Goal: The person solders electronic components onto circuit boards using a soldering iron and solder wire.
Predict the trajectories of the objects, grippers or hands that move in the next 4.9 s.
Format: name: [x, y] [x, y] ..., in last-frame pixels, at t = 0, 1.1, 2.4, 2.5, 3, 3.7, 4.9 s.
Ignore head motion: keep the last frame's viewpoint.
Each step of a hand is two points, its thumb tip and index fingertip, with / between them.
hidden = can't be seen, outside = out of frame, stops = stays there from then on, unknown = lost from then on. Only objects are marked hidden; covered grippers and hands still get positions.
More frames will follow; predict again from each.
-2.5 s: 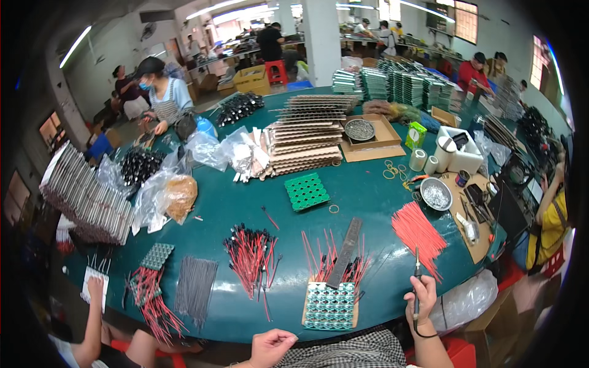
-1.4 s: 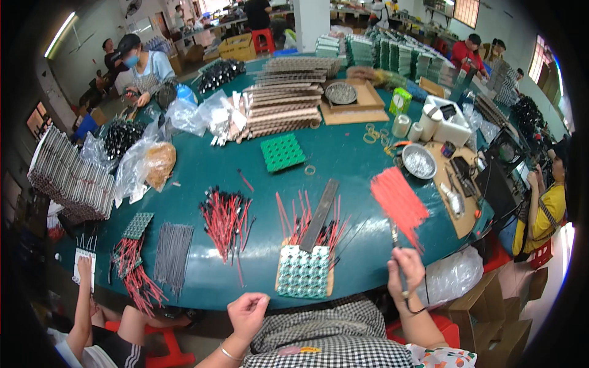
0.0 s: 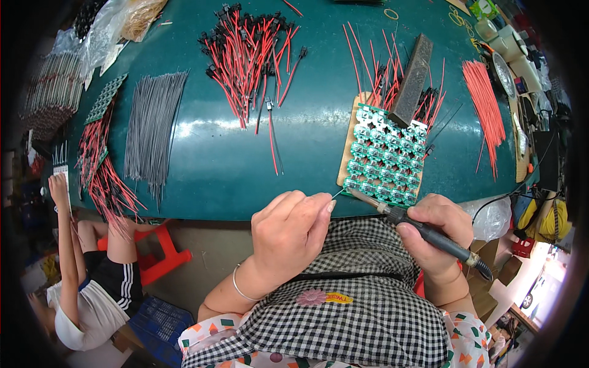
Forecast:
soldering iron: [419, 229] [435, 230] [433, 235] [431, 228] [440, 226] [428, 237] [441, 229]
thin solder wire: [337, 194] [343, 200] [344, 200] [343, 198] [346, 202] [353, 198] [351, 202]
left hand: [326, 202]/[328, 199] [331, 206]/[332, 204] [331, 209]/[336, 210] [329, 202]/[334, 203] [332, 206]/[334, 207] [342, 203]/[346, 202] [340, 208]/[343, 209]
right hand: [392, 229]/[412, 215] [414, 230]/[430, 217] [412, 234]/[429, 222] [406, 226]/[422, 215] [423, 230]/[438, 217] [402, 235]/[421, 222] [417, 230]/[433, 218]

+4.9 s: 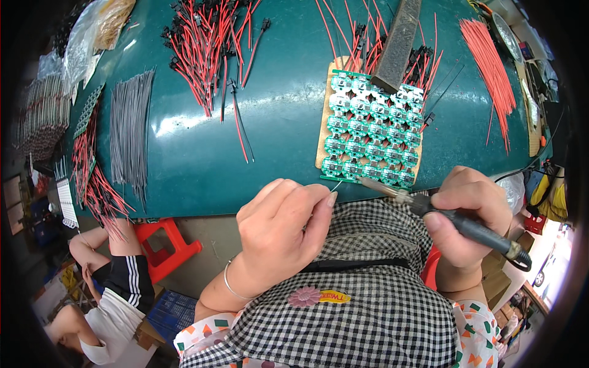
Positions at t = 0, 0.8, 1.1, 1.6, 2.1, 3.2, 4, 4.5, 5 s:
soldering iron: [444, 217] [438, 219] [444, 221] [446, 213] [446, 212] [442, 230] [457, 217] [453, 225] [457, 222]
thin solder wire: [336, 186] [337, 181] [336, 185] [346, 184] [345, 184] [357, 182] [361, 185] [361, 186] [371, 188]
left hand: [324, 192]/[326, 194] [323, 189]/[326, 188] [323, 193]/[324, 192] [329, 194]/[334, 189] [330, 190]/[335, 185] [345, 188]/[347, 186] [344, 191]/[352, 190] [347, 192]/[350, 191] [353, 196]/[359, 196]
right hand: [415, 218]/[433, 204] [405, 216]/[420, 204] [412, 218]/[427, 206] [417, 216]/[427, 200] [418, 220]/[425, 200] [414, 228]/[431, 212] [434, 219]/[446, 205] [428, 229]/[437, 212] [435, 225]/[452, 210]

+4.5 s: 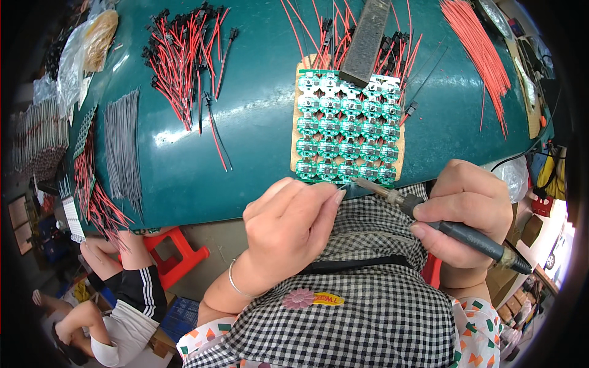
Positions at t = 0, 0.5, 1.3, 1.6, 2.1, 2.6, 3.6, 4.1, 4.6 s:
soldering iron: [442, 223] [448, 218] [442, 231] [461, 219] [454, 220] [460, 212] [474, 219] [467, 215] [477, 200]
thin solder wire: [342, 186] [353, 187] [351, 193] [357, 191] [361, 186] [365, 184] [367, 189] [375, 188] hidden
left hand: [330, 192]/[330, 191] [336, 196]/[340, 197] [332, 203]/[335, 204] [338, 200]/[343, 196] [344, 193]/[347, 192] [346, 194]/[351, 196] [346, 200]/[352, 199] [354, 197]/[363, 191] [341, 202]/[333, 205]
right hand: [415, 227]/[422, 209] [423, 223]/[442, 206] [412, 225]/[424, 211] [438, 224]/[450, 207] [428, 226]/[435, 209] [439, 216]/[453, 199] [454, 225]/[466, 209] [444, 221]/[454, 204] [462, 217]/[472, 196]

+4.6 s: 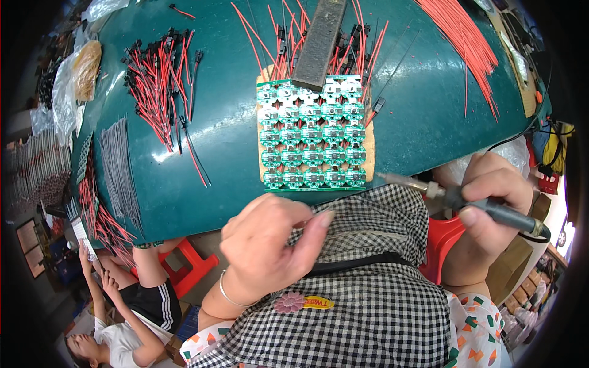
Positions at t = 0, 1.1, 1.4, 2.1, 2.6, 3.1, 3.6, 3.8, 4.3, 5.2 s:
soldering iron: [464, 201] [356, 215] [373, 202] [381, 201] [396, 205] [377, 222] [406, 197] [402, 202] [421, 199] [413, 205]
thin solder wire: hidden [275, 177] [271, 184] [284, 179] [289, 183] [291, 178] [296, 181] [300, 180] [297, 184] [305, 184]
left hand: [318, 211]/[307, 216] [268, 183]/[263, 183] [259, 189]/[255, 190] [272, 191]/[271, 189] [277, 196]/[274, 196] [284, 188]/[280, 191] [281, 194]/[280, 188] [286, 192]/[286, 184] [284, 196]/[280, 192] [289, 193]/[290, 191]
right hand: [447, 220]/[458, 197] [333, 216]/[332, 197] [348, 212]/[356, 192] [354, 211]/[343, 191] [369, 211]/[380, 188] [349, 222]/[355, 205] [382, 208]/[387, 185] [375, 211]/[376, 188] [395, 214]/[406, 187] [386, 212]/[401, 188]

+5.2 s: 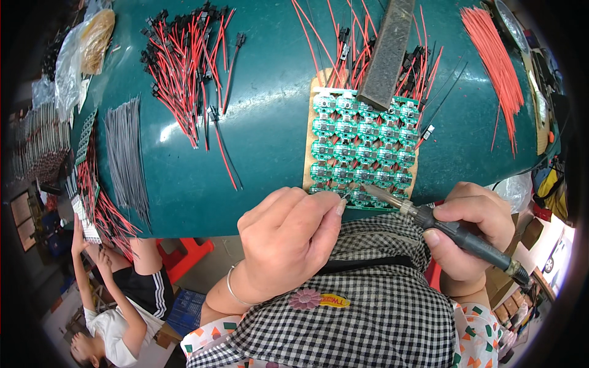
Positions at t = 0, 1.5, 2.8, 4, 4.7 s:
soldering iron: [445, 228] [451, 235] [456, 227] [463, 227] [472, 227]
thin solder wire: [346, 195] [356, 189] [368, 193] [375, 197] [383, 195]
left hand: [327, 201]/[333, 201] [340, 197]/[342, 197] [348, 202]/[355, 201] [356, 205]/[365, 199] [362, 204]/[369, 203]
right hand: [420, 230]/[439, 212] [426, 235]/[431, 218] [432, 229]/[450, 210] [443, 234]/[454, 213] [449, 230]/[466, 211]

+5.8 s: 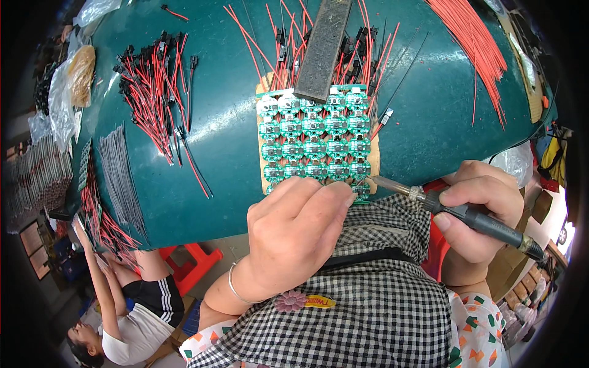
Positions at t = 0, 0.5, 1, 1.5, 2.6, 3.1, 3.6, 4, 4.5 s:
soldering iron: [456, 211] [458, 214] [406, 207] [360, 200] [379, 198] [388, 196] [387, 207] [405, 189] [415, 194]
thin solder wire: [357, 185] [351, 184] [267, 178] [273, 169] [279, 168] [287, 170] [282, 174] [298, 168] [286, 171]
left hand: [335, 197]/[341, 193] [333, 194]/[336, 195] [255, 185]/[253, 184] [264, 177]/[260, 174] [269, 177]/[265, 177] [278, 180]/[276, 177] [275, 180]/[268, 181] [287, 182]/[285, 174] [275, 179]/[274, 175]
right hand: [433, 221]/[444, 198] [435, 225]/[441, 202] [371, 216]/[390, 186] [336, 205]/[338, 182] [354, 205]/[350, 183] [360, 203]/[371, 175] [361, 210]/[367, 186] [379, 199]/[387, 175] [389, 209]/[397, 186]

